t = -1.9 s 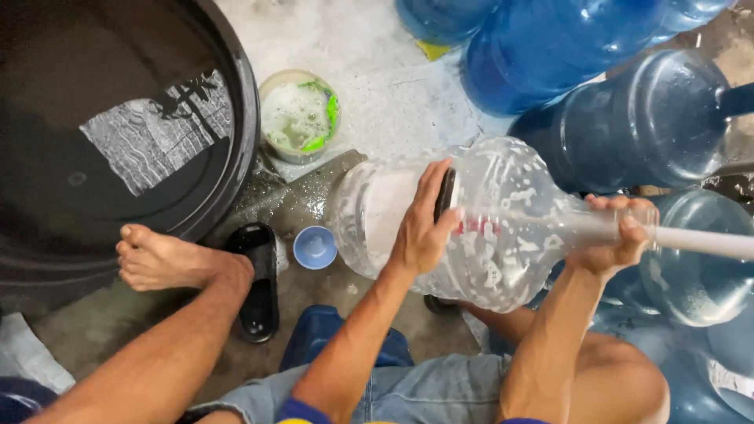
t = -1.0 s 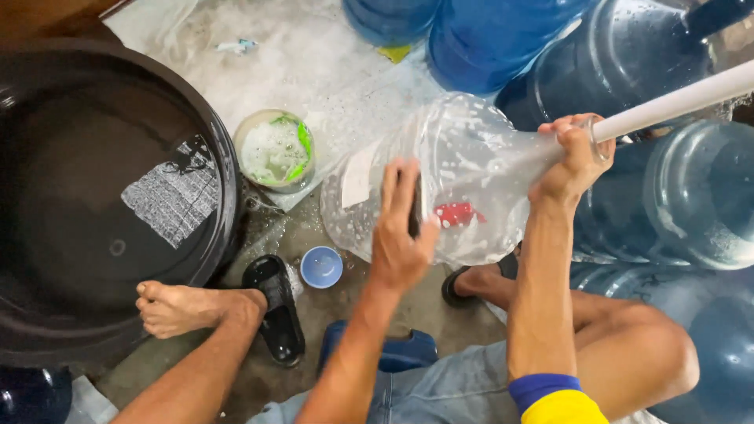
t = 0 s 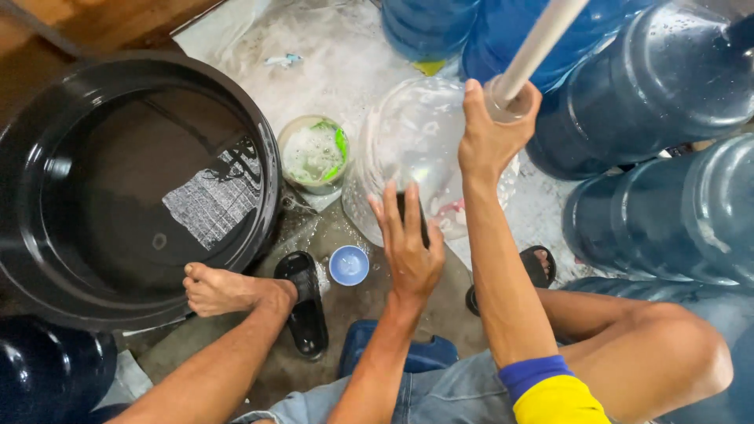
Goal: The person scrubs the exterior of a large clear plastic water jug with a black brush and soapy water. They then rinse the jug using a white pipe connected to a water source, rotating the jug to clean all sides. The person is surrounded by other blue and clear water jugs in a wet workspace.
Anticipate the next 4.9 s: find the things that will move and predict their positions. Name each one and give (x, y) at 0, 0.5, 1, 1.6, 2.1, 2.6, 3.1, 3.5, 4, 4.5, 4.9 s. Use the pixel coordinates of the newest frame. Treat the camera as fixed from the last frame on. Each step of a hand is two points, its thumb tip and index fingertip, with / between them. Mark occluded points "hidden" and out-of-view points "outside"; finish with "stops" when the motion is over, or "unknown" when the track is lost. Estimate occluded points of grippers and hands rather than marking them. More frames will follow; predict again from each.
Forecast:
clear plastic water jug with red handle: (426, 153) (410, 154) (410, 154) (410, 160) (412, 161) (411, 155) (408, 156) (408, 159) (399, 161) (426, 131) (427, 131)
black scrub brush: (412, 218) (361, 186) (414, 191) (486, 153) (478, 190) (444, 204) (308, 173) hidden hidden hidden hidden
white pipe with blue scrubbing tip: (530, 57) (435, 56) (435, 56) (435, 56) (435, 56) (435, 56) (435, 56) (435, 56) (325, 66) (344, 294) (417, 313)
left hand: (422, 215)/(405, 178) (374, 188)/(360, 151) (413, 196)/(405, 152) (470, 126)/(455, 108) (444, 147)/(408, 100) (406, 161)/(382, 126) (318, 175)/(297, 173) (318, 126)/(303, 108) (401, 80)/(390, 99) (363, 256)/(365, 255) (428, 295)/(432, 279)
right hand: (473, 79)/(508, 76) (417, 167)/(461, 125) (384, 248)/(411, 179) (449, 176)/(496, 130) (431, 214)/(486, 172) (403, 225)/(458, 175) (410, 214)/(456, 172) (460, 221)/(437, 225) (468, 159)/(448, 156) (477, 160)/(480, 158) (408, 237)/(395, 234)

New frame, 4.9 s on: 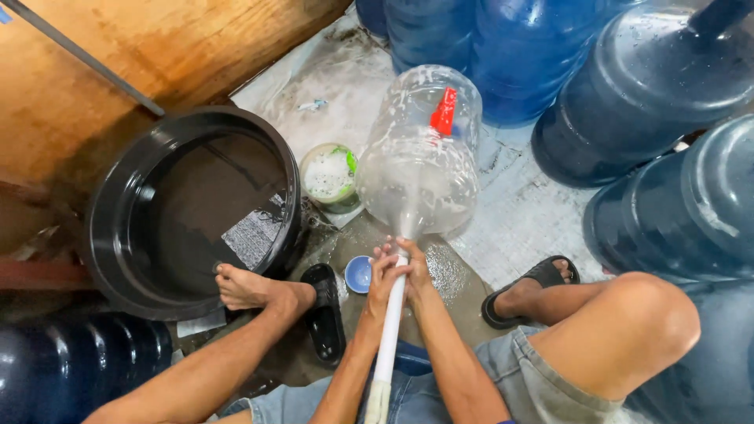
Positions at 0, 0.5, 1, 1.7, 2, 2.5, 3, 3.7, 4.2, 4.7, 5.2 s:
clear plastic water jug with red handle: (422, 151) (406, 151) (418, 155) (409, 143) (405, 130) (407, 134) (397, 131) (403, 129) (404, 138) stops
white pipe with blue scrubbing tip: (395, 300) (385, 299) (375, 295) (366, 267) (362, 276) (360, 276) (371, 275) (368, 270) (358, 272) (362, 275) (370, 273)
left hand: (406, 285)/(408, 269) (396, 273)/(400, 280) (378, 320)/(373, 302) (366, 283)/(348, 262) (358, 287)/(365, 305) (356, 292)/(360, 315) (363, 277)/(365, 304) (358, 283)/(359, 310) (357, 293)/(353, 319) (359, 287)/(361, 314) (364, 278)/(364, 307)
right hand: (394, 237)/(384, 236) (383, 240)/(379, 241) (385, 234)/(380, 236) (372, 219)/(369, 224) (376, 214)/(372, 216) (371, 220)/(368, 223) (380, 219)/(375, 221) (376, 217)/(374, 218) (364, 227)/(371, 243) (371, 223)/(372, 224) (371, 223)/(371, 225)

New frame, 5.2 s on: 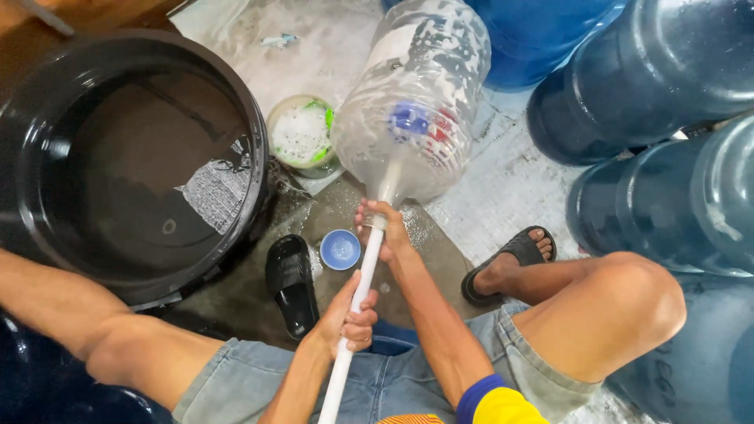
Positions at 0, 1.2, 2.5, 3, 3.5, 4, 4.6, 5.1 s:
clear plastic water jug with red handle: (412, 104) (415, 113) (428, 121) (418, 120) (419, 113) (425, 103) (427, 100) (429, 111)
white pipe with blue scrubbing tip: (368, 269) (362, 260) (377, 264) (372, 258) (373, 251) (375, 246) (378, 247) (376, 252)
left hand: (359, 273)/(360, 307) (358, 257)/(359, 290) (373, 265)/(379, 285) (385, 277)/(380, 278) (384, 278)/(378, 273) (381, 283)/(381, 274) (366, 268)/(370, 295) (370, 257)/(372, 287)
right hand: (367, 205)/(365, 207) (357, 216)/(355, 220) (373, 218)/(368, 215) (369, 223)/(363, 221) (371, 217)/(365, 217) (366, 215)/(366, 215) stops

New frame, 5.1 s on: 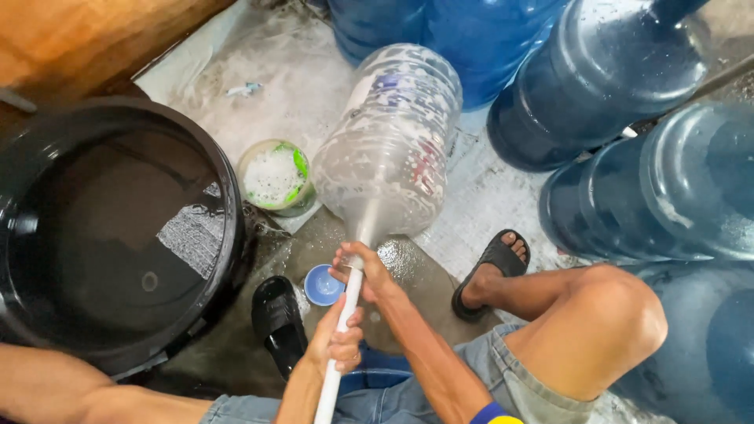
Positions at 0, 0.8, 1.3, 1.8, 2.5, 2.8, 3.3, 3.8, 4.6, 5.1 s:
white pipe with blue scrubbing tip: (353, 285) (347, 278) (351, 277) (345, 271) (347, 272) (356, 269) (351, 273) (350, 279) (353, 304) (346, 303)
left hand: (348, 291)/(354, 321) (355, 308)/(350, 316) (353, 313)/(348, 323) (350, 298)/(351, 309) (353, 295)/(353, 302) (366, 288)/(356, 302) (363, 291)/(354, 302) (355, 308)/(355, 311) (348, 325)/(350, 343) (344, 342)/(344, 365)
right hand: (344, 245)/(344, 246) (347, 245)/(341, 248) (341, 247)/(340, 250) (332, 255)/(333, 263) (334, 253)/(339, 264) (337, 252)/(342, 260) (336, 245)/(340, 255) (336, 249)/(335, 258) (343, 245)/(344, 249) (347, 232)/(345, 237)

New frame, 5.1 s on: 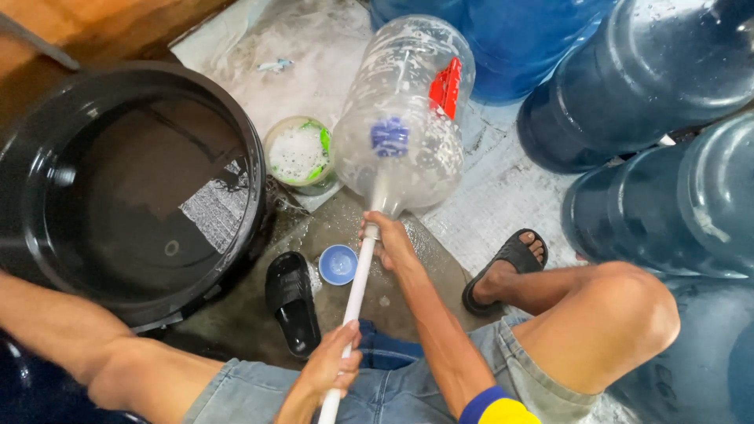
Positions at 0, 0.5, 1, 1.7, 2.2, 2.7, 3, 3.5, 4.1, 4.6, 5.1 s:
clear plastic water jug with red handle: (404, 115) (401, 118) (403, 120) (393, 115) (404, 118) (402, 116) (401, 121) (406, 119) (404, 123) (404, 129) (398, 131)
white pipe with blue scrubbing tip: (358, 285) (364, 284) (370, 280) (367, 276) (359, 273) (368, 267) (366, 261) (366, 261) (363, 290) (367, 285) (360, 271)
left hand: (353, 322)/(351, 344) (365, 320)/(355, 331) (358, 282)/(367, 308) (378, 291)/(373, 303) (365, 303)/(357, 306) (379, 273)/(372, 283) (381, 263)/(367, 277) (379, 269)/(377, 271) (368, 316)/(366, 331) (373, 303)/(362, 312) (375, 295)/(379, 298)
right hand: (364, 216)/(363, 220) (362, 220)/(363, 219) (364, 227)/(366, 231) (365, 227)/(364, 228) (360, 229)/(360, 230) (361, 226)/(361, 230) (359, 230)/(360, 235) (358, 228)/(359, 234) (359, 230)/(360, 232) (361, 236)/(362, 238) (351, 243)/(352, 248)

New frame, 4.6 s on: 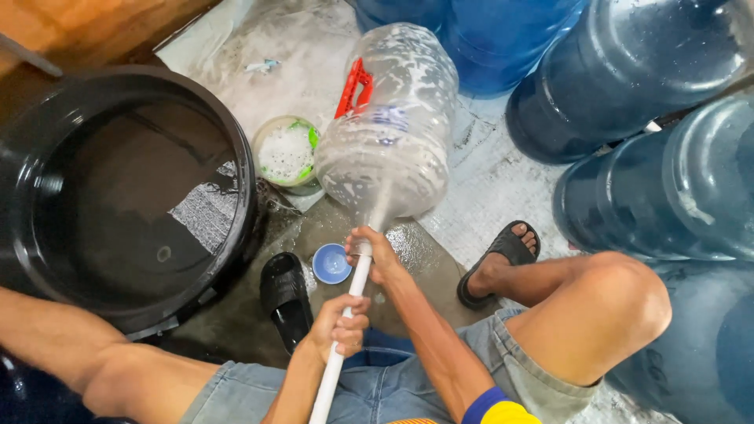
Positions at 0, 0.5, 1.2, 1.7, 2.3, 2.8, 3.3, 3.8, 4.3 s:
clear plastic water jug with red handle: (388, 122) (383, 125) (384, 121) (390, 118) (389, 132) (383, 123) (390, 111) (382, 120) (404, 141)
white pipe with blue scrubbing tip: (358, 280) (351, 267) (358, 278) (362, 265) (356, 273) (358, 260) (350, 288) (363, 263) (402, 246)
left hand: (365, 298)/(354, 308) (367, 290)/(372, 293) (366, 303)/(363, 302) (362, 275)/(361, 291) (359, 287)/(360, 293) (373, 279)/(367, 272) (345, 381)/(326, 377) (364, 308)/(351, 321) (410, 242)/(409, 256)
right hand: (351, 232)/(352, 234) (342, 240)/(343, 244) (346, 235)/(346, 237) (351, 228)/(353, 230) (343, 235)/(342, 237) (345, 229)/(342, 237) (359, 187)/(354, 197) (379, 155)/(365, 163) (405, 171)/(387, 176)

